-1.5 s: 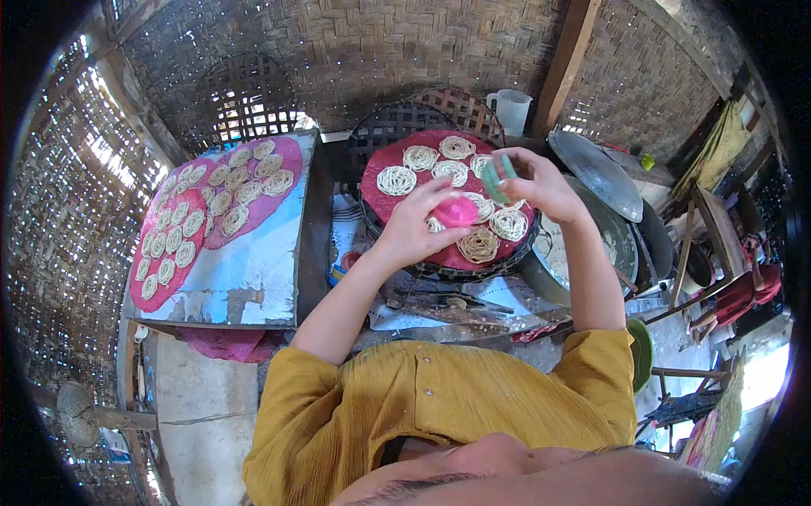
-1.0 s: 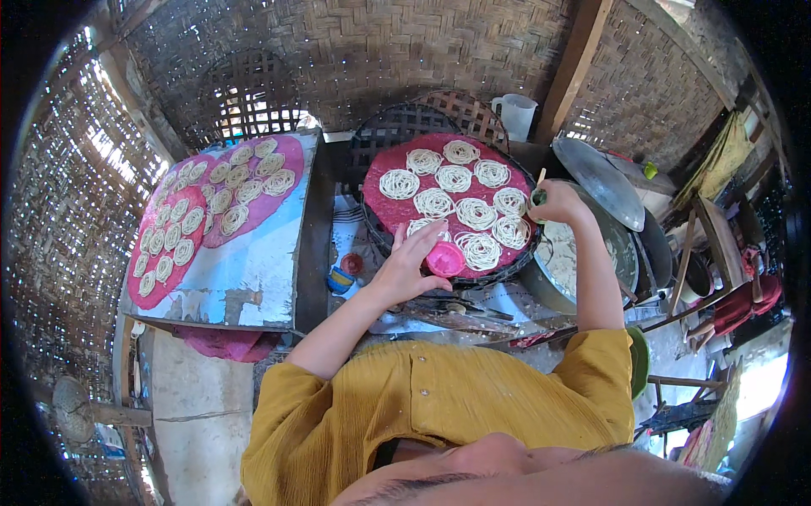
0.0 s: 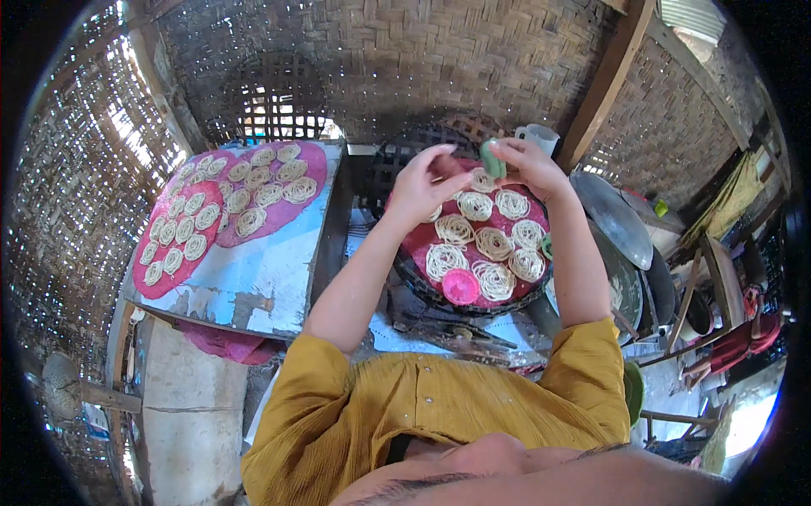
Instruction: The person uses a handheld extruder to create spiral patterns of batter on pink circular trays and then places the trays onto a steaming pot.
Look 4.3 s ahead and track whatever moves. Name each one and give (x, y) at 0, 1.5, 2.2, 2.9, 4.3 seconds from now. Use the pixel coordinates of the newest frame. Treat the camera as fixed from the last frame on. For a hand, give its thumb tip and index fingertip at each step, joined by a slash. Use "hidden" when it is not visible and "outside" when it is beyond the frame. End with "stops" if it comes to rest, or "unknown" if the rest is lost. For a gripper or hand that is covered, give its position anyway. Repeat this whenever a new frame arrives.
pale green plastic cup: (493, 159) (521, 177) (521, 177) (521, 177) hidden
brown plastic cup: (445, 167) (416, 177) (416, 177) (416, 177) hidden
black woven bamboo tray: (408, 144) (408, 144) (408, 144) (417, 143) (518, 200)
left hand: (471, 190)/(457, 155) (402, 188)/(396, 189) (392, 186)/(388, 184) (380, 178)/(377, 175) (416, 201)/(418, 207)
right hand: (492, 149)/(485, 153) (600, 237)/(613, 213) (592, 272)/(606, 250) (591, 319)/(601, 304) (605, 253)/(610, 235)

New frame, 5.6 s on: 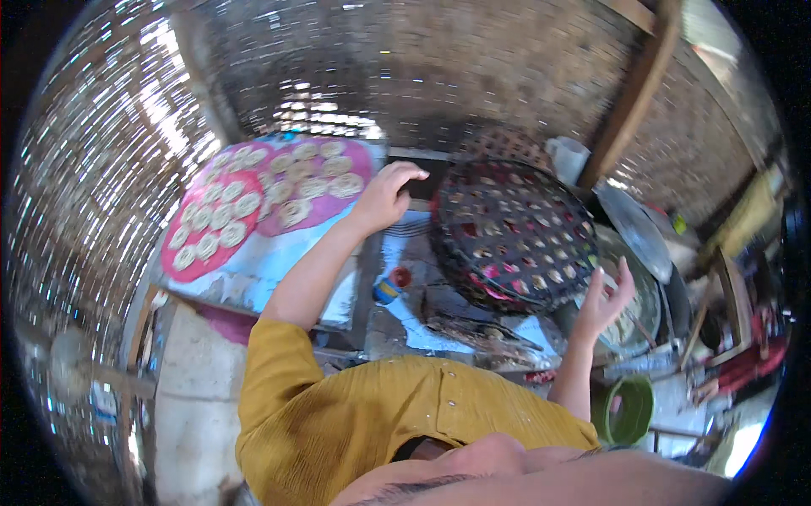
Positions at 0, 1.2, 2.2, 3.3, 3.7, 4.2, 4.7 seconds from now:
red mat with batter spirals: (213, 224) (225, 230) (190, 218) (531, 219) stops
left hand: (401, 191)/(419, 175) (170, 263)/(170, 275) (153, 246)/(153, 253) (447, 164)/(437, 166) (437, 187)/(425, 172) (434, 185)/(422, 170) (409, 288)/(395, 261)
right hand: (596, 271)/(617, 263) (278, 165)/(287, 160) (225, 144)/(221, 145) (607, 204)/(603, 199) (596, 233)/(595, 227) (592, 231)/(596, 218) (611, 241)/(616, 230)

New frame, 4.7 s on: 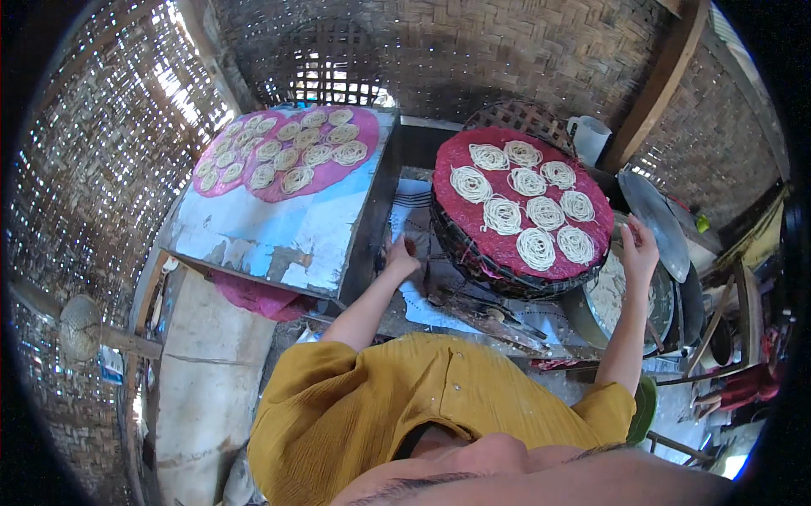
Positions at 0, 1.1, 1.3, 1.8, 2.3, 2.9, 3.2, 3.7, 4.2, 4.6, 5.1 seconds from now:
translucent red plastic cup: (408, 247) (472, 220) (498, 224) (503, 243) stops
blue plastic cup: hidden hidden (446, 229) (439, 187) (567, 186) (600, 227) stops
yellow plastic cup: hidden hidden hidden (419, 192) (496, 193) (500, 153) (543, 110) (550, 140) (556, 147) stops
blue plastic cup: hidden hidden hidden (413, 197) (482, 195) (486, 153) (531, 116) (457, 139) (459, 152) stops
left hand: (413, 260)/(400, 231) (457, 240)/(460, 208) (457, 247)/(461, 204) (455, 217)/(427, 143) (512, 230)/(502, 145) (521, 185)/(503, 111) (557, 162)/(549, 85) (475, 147)/(460, 122) (468, 168)/(463, 125) (452, 116)/(444, 107) (474, 159)/(472, 160)
right hand: (625, 226)/(631, 216) (491, 210)/(492, 184) (506, 210)/(502, 200) (514, 224)/(516, 211) (566, 206)/(573, 168) (582, 204)/(602, 167) (541, 120)/(539, 101) (533, 142)/(557, 136) (556, 137)/(581, 119) (637, 172)/(655, 148) (705, 331)/(718, 322)

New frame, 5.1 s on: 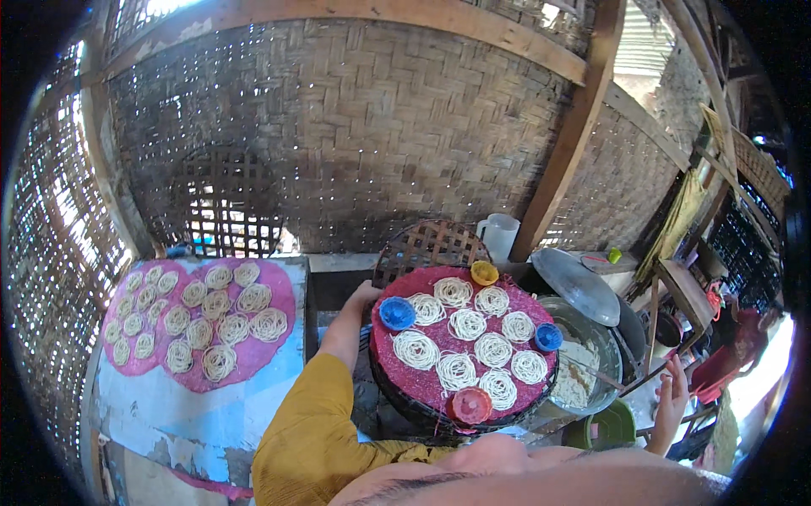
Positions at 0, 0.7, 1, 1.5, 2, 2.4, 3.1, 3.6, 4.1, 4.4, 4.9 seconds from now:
brown woven bamboo tray: (431, 249) (428, 157) (479, 306) (480, 340) (480, 346) (468, 373) stops
purple mat with batter spirals: (227, 321) (227, 321) (227, 321) (227, 321) (227, 321) (227, 321) (233, 311) (237, 310) (236, 286) (327, 259) (468, 298)
left hand: (390, 290)/(387, 290) (303, 198)/(298, 189) (374, 349)/(383, 355) (373, 350)/(387, 344) (364, 352)/(385, 345) (238, 326)/(232, 310) (170, 350)/(170, 343) (173, 341)/(173, 334) (153, 298)/(152, 288) (211, 263)/(217, 249) (378, 274)/(376, 259)
right hand: (667, 375)/(675, 357) (621, 337)/(610, 307) (595, 328)/(587, 304) (560, 366)/(565, 339) (560, 363)/(561, 345) (554, 400)/(569, 381) (300, 277)/(304, 276) (288, 262)/(290, 260) (284, 222)/(281, 217) (419, 198)/(407, 186) (562, 289)/(556, 274)

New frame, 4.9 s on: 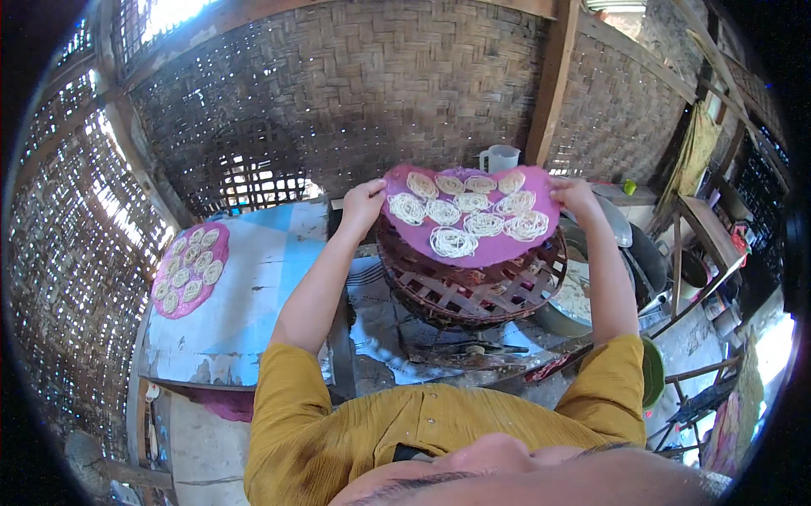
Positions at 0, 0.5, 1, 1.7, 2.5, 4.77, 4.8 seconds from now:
purple mat with batter spirals: (190, 271) (190, 271) (190, 271) (193, 268) (269, 309) (457, 247) (457, 246)
left hand: (381, 194)/(380, 183) (369, 212)/(363, 198) (242, 265)/(236, 256) (213, 283)/(211, 281) (235, 263)/(233, 262) (375, 268)/(370, 266) (375, 270)/(369, 267)
right hand: (551, 197)/(545, 184) (553, 231)/(549, 218) (553, 228)/(552, 214) (561, 299)/(559, 277) (331, 329)/(333, 316) (526, 188)/(522, 186) (525, 188)/(520, 185)

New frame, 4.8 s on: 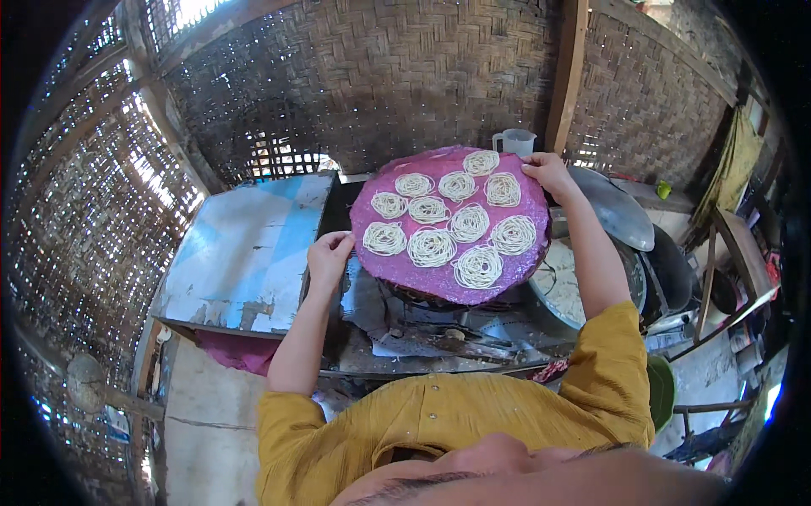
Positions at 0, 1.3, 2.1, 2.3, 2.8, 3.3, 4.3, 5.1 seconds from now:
purple mat with batter spirals: (450, 225) (432, 229) (448, 227) (451, 225) (478, 230) (639, 309) (691, 278) (687, 249)
stacked steamer rack with string handles: (437, 302) (499, 284) (534, 253) (534, 260) (562, 293) (685, 375) (673, 311) (701, 282)
left hand: (351, 236)/(350, 234) (249, 292)/(257, 284) (248, 188)/(266, 183) (261, 152)/(289, 148) (291, 87)/(325, 76) (541, 96)/(573, 117) (684, 187)/(689, 201) (666, 187)/(669, 197)
right hand: (522, 170)/(519, 167) (547, 270)/(550, 267) (600, 139)/(595, 134) (575, 104)/(573, 94) (693, 123)/(686, 111) unknown

